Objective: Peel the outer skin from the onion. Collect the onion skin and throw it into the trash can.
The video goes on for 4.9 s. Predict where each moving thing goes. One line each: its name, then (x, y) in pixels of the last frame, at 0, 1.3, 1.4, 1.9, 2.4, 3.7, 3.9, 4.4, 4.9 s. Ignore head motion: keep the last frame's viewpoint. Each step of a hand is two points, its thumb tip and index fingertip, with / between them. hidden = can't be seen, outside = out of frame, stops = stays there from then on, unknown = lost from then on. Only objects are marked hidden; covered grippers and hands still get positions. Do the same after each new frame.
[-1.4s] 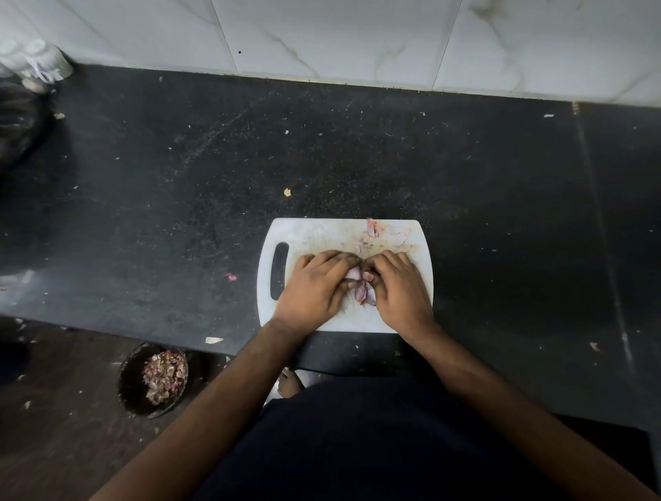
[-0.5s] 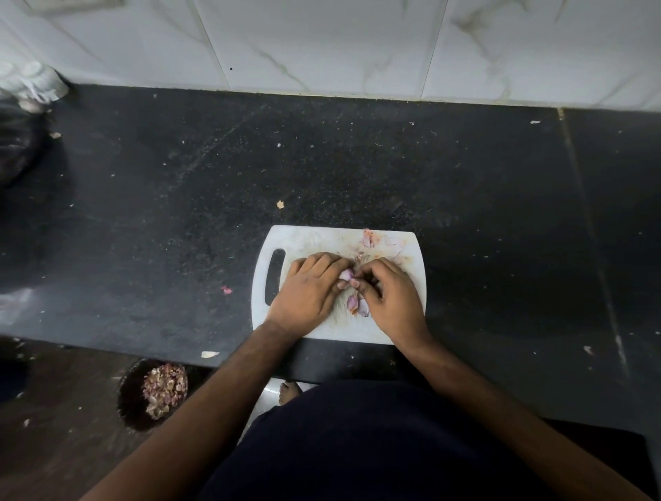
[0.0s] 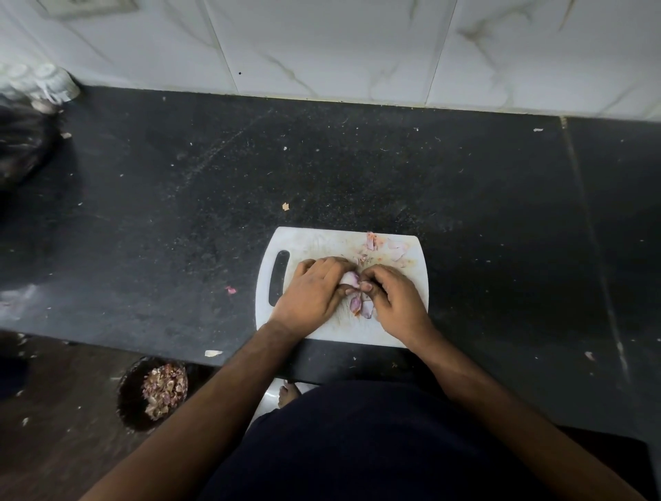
small red onion: (349, 280) (319, 256) (316, 254) (318, 254) hidden (321, 263) stops
bunch of onion skins: (362, 306) (358, 264) (351, 269) (362, 289) (381, 300) (420, 288) (420, 287) (420, 285) (424, 289)
left hand: (349, 283)/(351, 269) (320, 262)/(321, 246) (316, 261)/(314, 244) (320, 263)/(320, 245) (345, 278)/(336, 255) (412, 332)/(385, 269) (411, 315)/(383, 275) (417, 290)/(396, 271) (384, 293)/(377, 292)
right hand: (365, 278)/(362, 283) (365, 236)/(367, 221) (342, 256)/(344, 237) (361, 293)/(357, 287) (377, 302)/(374, 300) (420, 263)/(410, 264) stops

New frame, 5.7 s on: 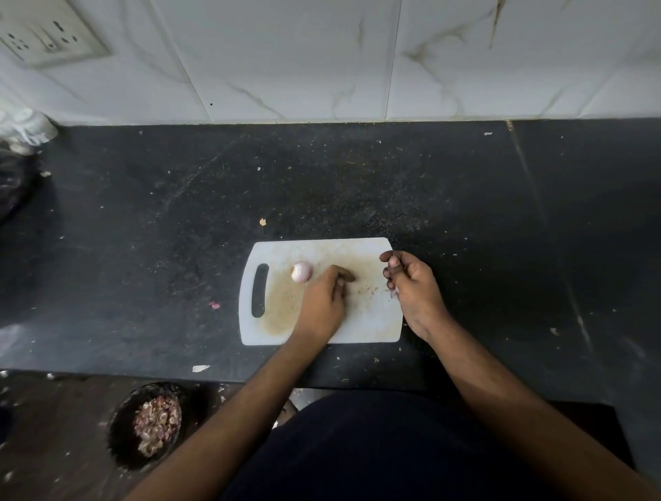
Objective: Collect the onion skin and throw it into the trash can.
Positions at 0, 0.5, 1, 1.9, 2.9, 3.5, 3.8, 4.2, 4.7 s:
bunch of onion skins: (393, 283) (394, 284) (404, 284) (278, 318) outside outside (6, 468) (6, 468) hidden
left hand: (337, 282)/(349, 279) (371, 278)/(360, 276) (355, 266)/(360, 283) (228, 306)/(243, 319) outside outside outside outside outside/(6, 427)
right hand: (391, 260)/(378, 260) (391, 261)/(379, 262) (401, 261)/(395, 257) (276, 289)/(263, 298) outside outside outside outside (38, 378)/(32, 395)

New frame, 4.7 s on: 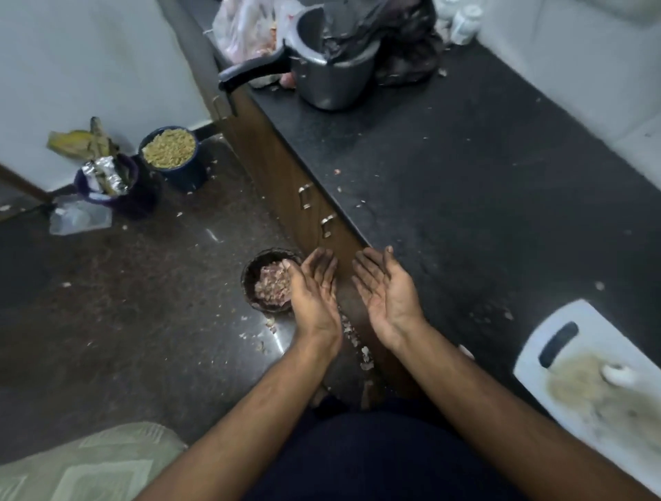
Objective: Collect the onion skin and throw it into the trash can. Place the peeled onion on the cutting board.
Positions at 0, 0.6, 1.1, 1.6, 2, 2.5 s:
small red onion: (619, 375) (619, 375) (619, 375) (619, 375) (633, 378) (633, 394)
left hand: (287, 263)/(323, 251) (496, 349)/(525, 343) (622, 414)/(637, 410) (631, 360)/(624, 356) (599, 366)/(624, 337) (610, 389)/(626, 351)
right hand: (386, 249)/(360, 251) (606, 394)/(557, 368) outside (658, 417)/outside (620, 382)/(637, 361) (612, 397)/outside

